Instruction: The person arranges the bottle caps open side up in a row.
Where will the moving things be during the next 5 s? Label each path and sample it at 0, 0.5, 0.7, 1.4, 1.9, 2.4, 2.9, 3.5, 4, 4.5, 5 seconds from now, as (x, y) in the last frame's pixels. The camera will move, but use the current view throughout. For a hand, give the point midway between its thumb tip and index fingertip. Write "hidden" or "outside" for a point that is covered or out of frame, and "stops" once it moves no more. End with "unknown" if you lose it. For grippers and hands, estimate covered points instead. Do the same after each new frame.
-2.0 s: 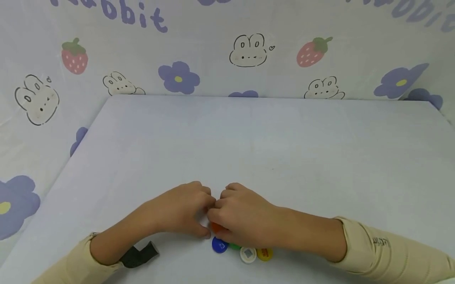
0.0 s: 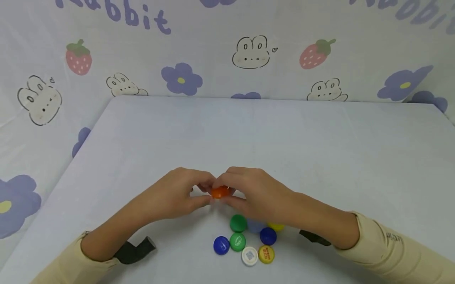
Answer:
orange bottle cap: (221, 192) (222, 185) (223, 187) (224, 188) (221, 183) stops
left hand: (221, 191) (222, 181) (223, 182) (222, 187) (220, 182) (221, 179) (222, 179) (220, 177) (231, 210) (235, 214) (236, 217)
right hand: (222, 192) (226, 184) (227, 187) (228, 188) (227, 180) (226, 178) (227, 178) (236, 180) (242, 202) (245, 217) (248, 219)

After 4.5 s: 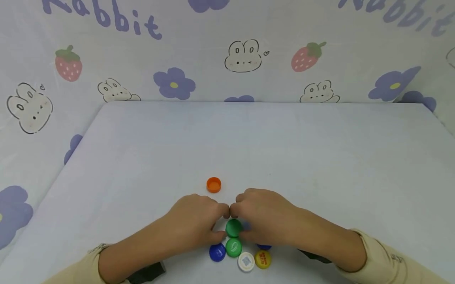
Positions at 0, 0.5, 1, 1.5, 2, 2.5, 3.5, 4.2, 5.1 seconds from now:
plain green bottle cap: (234, 228) (234, 228) (233, 221) (230, 212) (233, 213) (232, 209) (235, 193) (232, 194) (231, 186)
left hand: (230, 219) (231, 222) (231, 217) (228, 212) (239, 218) (237, 209) (231, 191) (228, 190) (227, 183)
right hand: (240, 221) (243, 223) (239, 218) (235, 210) (236, 214) (238, 209) (239, 192) (237, 191) (237, 184)

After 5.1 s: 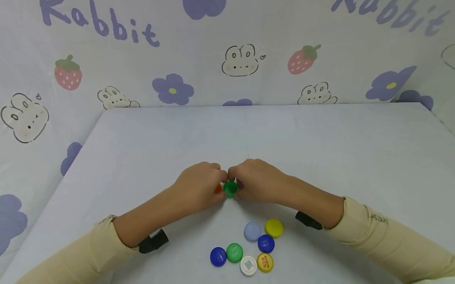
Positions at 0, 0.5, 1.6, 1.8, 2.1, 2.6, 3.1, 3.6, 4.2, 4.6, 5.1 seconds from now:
left hand: (226, 186) (227, 187) (233, 193) (240, 204) (245, 217) (247, 225) (247, 225) (245, 226) (246, 223) (245, 224) (246, 228)
right hand: (236, 187) (235, 186) (246, 191) (250, 199) (256, 219) (259, 228) (253, 224) (253, 224) (253, 220) (251, 223) (256, 227)

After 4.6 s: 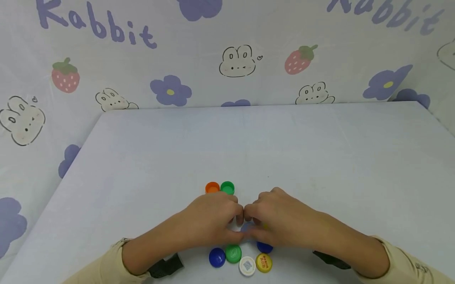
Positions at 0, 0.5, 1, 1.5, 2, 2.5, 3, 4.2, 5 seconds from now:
pale blue bottle cap: (248, 229) (251, 230) (251, 228) (251, 224) (247, 203) (246, 188) (244, 186) stops
left hand: (244, 225) (245, 229) (246, 224) (247, 218) (247, 199) (244, 185) (242, 184) (240, 186) (256, 202)
right hand: (250, 223) (255, 227) (256, 225) (255, 219) (250, 202) (250, 187) (247, 185) (246, 187) (264, 201)

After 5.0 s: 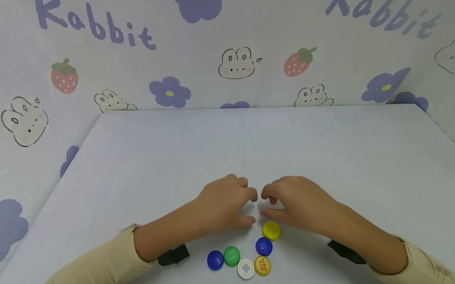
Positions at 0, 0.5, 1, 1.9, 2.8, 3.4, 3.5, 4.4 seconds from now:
plain yellow bottle cap: (271, 230) (271, 230) (272, 230) (269, 225) (269, 219) (266, 216) (267, 217) (262, 200)
left hand: (255, 204) (264, 217) (265, 222) (265, 221) (267, 213) (262, 210) (261, 210) (257, 195)
right hand: (262, 203) (281, 219) (277, 226) (274, 224) (274, 211) (271, 215) (271, 214) (266, 197)

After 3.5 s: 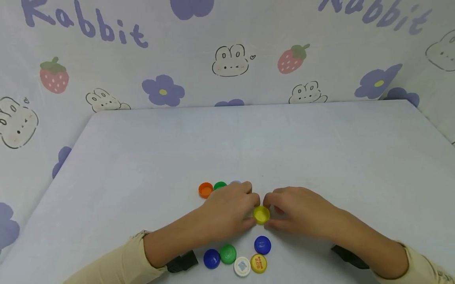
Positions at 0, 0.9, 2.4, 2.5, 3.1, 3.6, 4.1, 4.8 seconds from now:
plain yellow bottle cap: (262, 215) (256, 198) (253, 188) stops
left hand: (257, 208) (252, 193) (248, 185) (248, 185) (252, 219) (247, 257) (252, 257) (252, 256)
right hand: (266, 212) (261, 194) (259, 188) (261, 188) (278, 219) (267, 252) (261, 249) (263, 249)

